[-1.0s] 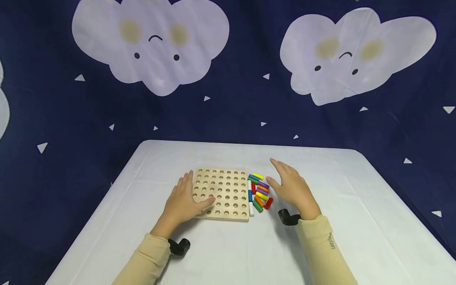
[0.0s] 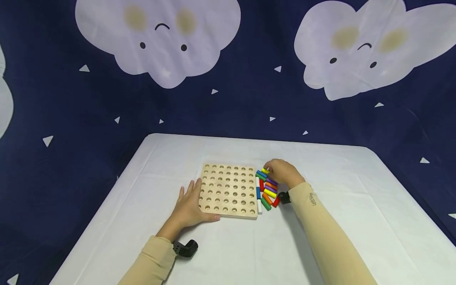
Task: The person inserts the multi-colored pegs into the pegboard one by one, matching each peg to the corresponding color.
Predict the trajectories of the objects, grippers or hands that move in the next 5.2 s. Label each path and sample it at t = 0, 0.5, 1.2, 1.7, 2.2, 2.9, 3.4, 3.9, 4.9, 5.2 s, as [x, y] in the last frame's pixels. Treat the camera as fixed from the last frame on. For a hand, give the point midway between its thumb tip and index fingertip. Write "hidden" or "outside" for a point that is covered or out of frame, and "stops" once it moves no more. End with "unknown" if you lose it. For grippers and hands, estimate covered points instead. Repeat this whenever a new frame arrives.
yellow peg: [265, 171] [264, 161] [246, 163] stops
yellow peg: [270, 193] [270, 193] [270, 193] [270, 193] [270, 193] [270, 191] [270, 188] [266, 164] [253, 164] [252, 165]
right hand: [267, 173] [263, 165] [246, 165] [246, 166] [268, 175] [271, 196] [271, 191] [266, 167] [253, 167] [253, 169]

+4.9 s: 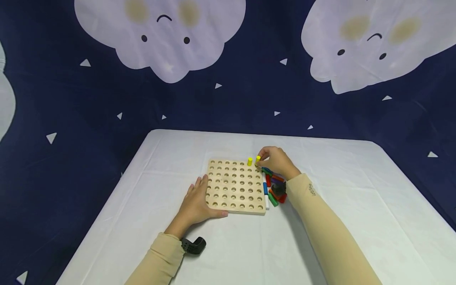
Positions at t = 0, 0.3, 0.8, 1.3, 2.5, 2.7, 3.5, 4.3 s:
blue peg: hidden hidden hidden [266, 168] [258, 164] [253, 165] [250, 166] [250, 168]
right hand: [258, 163] [258, 164] [260, 164] [268, 168] [258, 167] [253, 168] [251, 170] [266, 190]

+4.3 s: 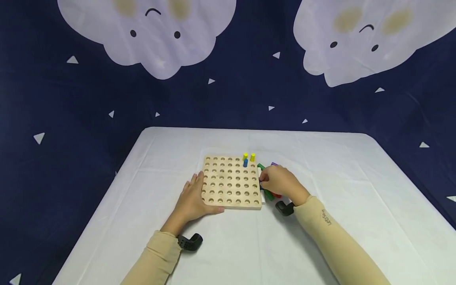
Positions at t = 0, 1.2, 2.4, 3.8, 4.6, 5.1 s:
blue peg: [261, 184] [262, 181] [256, 160] [253, 163] stops
right hand: [261, 184] [264, 188] [257, 162] [264, 162] [263, 166] [263, 161]

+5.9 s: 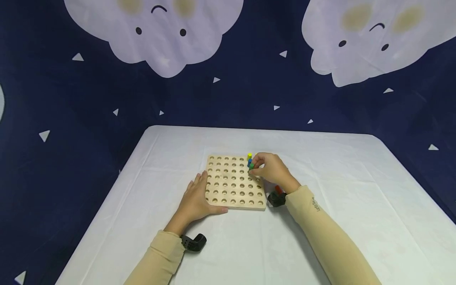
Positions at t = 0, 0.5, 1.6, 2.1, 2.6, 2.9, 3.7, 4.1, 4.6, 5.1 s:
green peg: hidden hidden [275, 196] [273, 186] [268, 168] [262, 166] [259, 169] stops
right hand: [252, 171] [250, 173] [276, 200] [275, 190] [268, 172] [261, 169] [259, 172] [281, 169] [286, 166] [282, 168]

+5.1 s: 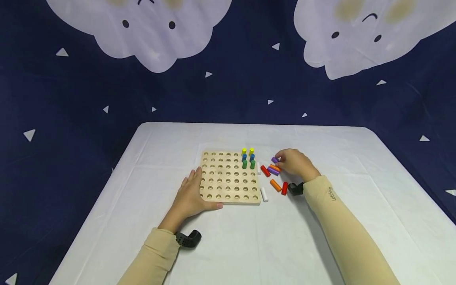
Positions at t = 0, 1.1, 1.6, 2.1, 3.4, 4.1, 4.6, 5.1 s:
purple peg: [275, 160] [249, 168] [246, 169] stops
purple peg: [273, 171] hidden hidden hidden [263, 167] [254, 170] stops
right hand: [276, 162] [249, 173] [245, 174] [257, 166] [263, 170] [254, 175] [266, 168] [266, 173]

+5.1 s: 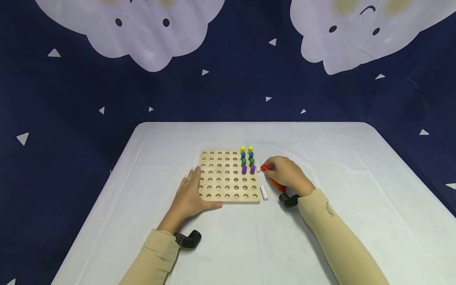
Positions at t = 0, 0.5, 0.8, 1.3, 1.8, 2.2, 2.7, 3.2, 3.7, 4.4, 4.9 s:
red peg: [264, 168] [257, 170] [246, 174] stops
red peg: [284, 189] [284, 189] [284, 189] [284, 189] [284, 189] [284, 185] [282, 181] [266, 172] [254, 174] stops
right hand: [265, 170] [256, 174] [245, 177] [245, 180] [280, 178] [286, 188] [284, 184] [267, 176] [253, 179] [257, 179] [261, 166]

